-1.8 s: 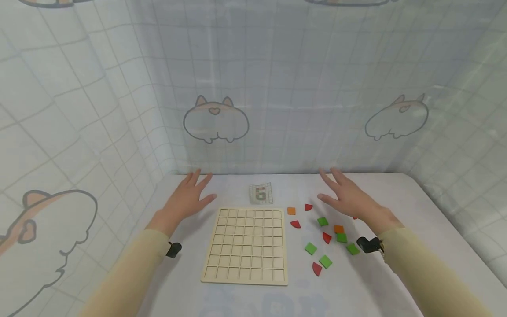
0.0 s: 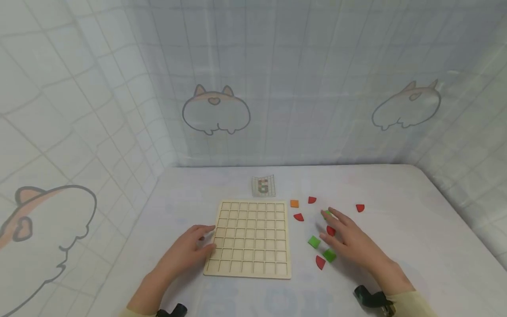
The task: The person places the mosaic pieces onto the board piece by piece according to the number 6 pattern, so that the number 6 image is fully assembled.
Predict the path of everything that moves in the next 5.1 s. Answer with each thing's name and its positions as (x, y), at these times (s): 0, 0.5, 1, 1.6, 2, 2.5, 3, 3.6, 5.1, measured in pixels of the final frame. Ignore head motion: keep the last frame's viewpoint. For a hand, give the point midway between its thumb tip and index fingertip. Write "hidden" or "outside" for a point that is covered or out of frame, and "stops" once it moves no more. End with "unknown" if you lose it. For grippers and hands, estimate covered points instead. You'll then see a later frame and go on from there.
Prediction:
red quarter-circle tile: (320, 262) (320, 262) (320, 262) (319, 262) (315, 263) (315, 261) (315, 261) (308, 246) (267, 209)
left hand: (208, 238) (206, 250) stops
right hand: (315, 227) (318, 233) (314, 254) (312, 266) (309, 268) (309, 267) (309, 268) (301, 253) (257, 216)

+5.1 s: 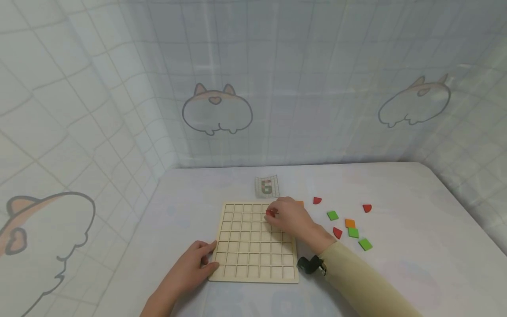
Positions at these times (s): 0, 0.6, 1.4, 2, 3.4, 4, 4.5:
right hand: (262, 218) (259, 222) (257, 224) (264, 221) (338, 224) (343, 226) (343, 229)

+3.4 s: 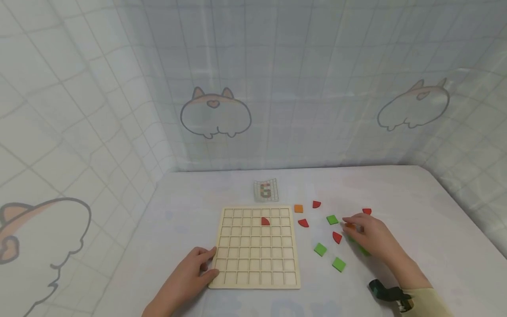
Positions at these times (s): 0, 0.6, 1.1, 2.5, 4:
orange square tile: (349, 226) (350, 226) (349, 227) (342, 222) (273, 218)
right hand: (337, 228) (343, 231) (343, 233) (338, 228) (268, 224)

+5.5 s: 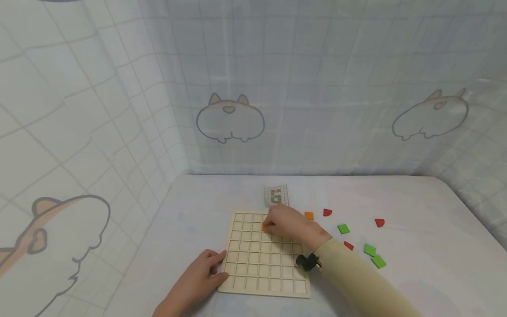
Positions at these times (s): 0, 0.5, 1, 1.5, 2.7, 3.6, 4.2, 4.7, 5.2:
red quarter-circle tile: (349, 246) (349, 246) (349, 246) (349, 246) (347, 246) (342, 249) (321, 237) (296, 229) (275, 226)
right hand: (259, 234) (262, 230) (285, 224) (314, 231) (337, 252) (338, 255) (316, 242) (290, 234) (269, 230)

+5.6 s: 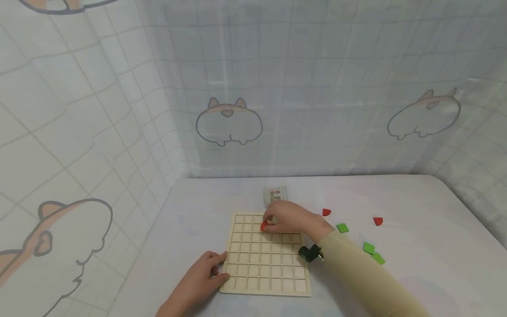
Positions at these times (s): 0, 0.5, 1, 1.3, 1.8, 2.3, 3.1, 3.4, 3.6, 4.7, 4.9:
right hand: (258, 230) (251, 231) (250, 233) (251, 233) (250, 232) (266, 232) (297, 237) (308, 244) (316, 249) (323, 262) (323, 262)

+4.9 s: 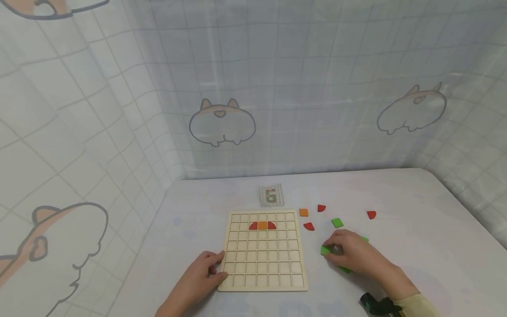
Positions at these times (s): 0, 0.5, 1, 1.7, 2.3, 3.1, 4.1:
green square tile: (326, 250) (312, 242) (294, 236) (270, 235) (257, 233) (253, 234) (253, 234)
right hand: (319, 257) (306, 248) (288, 241) (263, 240) (249, 239) (244, 240) (245, 241)

